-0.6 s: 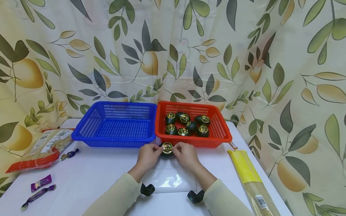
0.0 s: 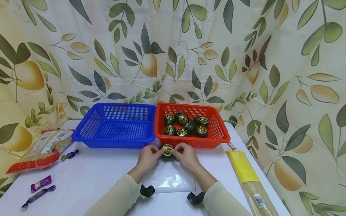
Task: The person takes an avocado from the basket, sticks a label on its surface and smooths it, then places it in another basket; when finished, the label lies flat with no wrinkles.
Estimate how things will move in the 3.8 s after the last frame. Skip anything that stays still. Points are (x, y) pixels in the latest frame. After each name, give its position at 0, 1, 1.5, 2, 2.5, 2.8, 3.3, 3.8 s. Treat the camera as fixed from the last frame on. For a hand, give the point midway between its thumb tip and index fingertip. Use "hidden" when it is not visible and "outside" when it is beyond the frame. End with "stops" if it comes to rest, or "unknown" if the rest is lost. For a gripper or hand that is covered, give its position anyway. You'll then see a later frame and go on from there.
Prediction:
dark green avocado with gold label: (167, 152) (167, 155) (168, 155) (169, 156) (190, 146) (186, 122) (180, 116) hidden
left hand: (168, 152) (172, 149) (171, 151) (171, 146) (176, 137) stops
right hand: (179, 151) (174, 150) (173, 151) (174, 154) (195, 143) (192, 121) (185, 114) unknown

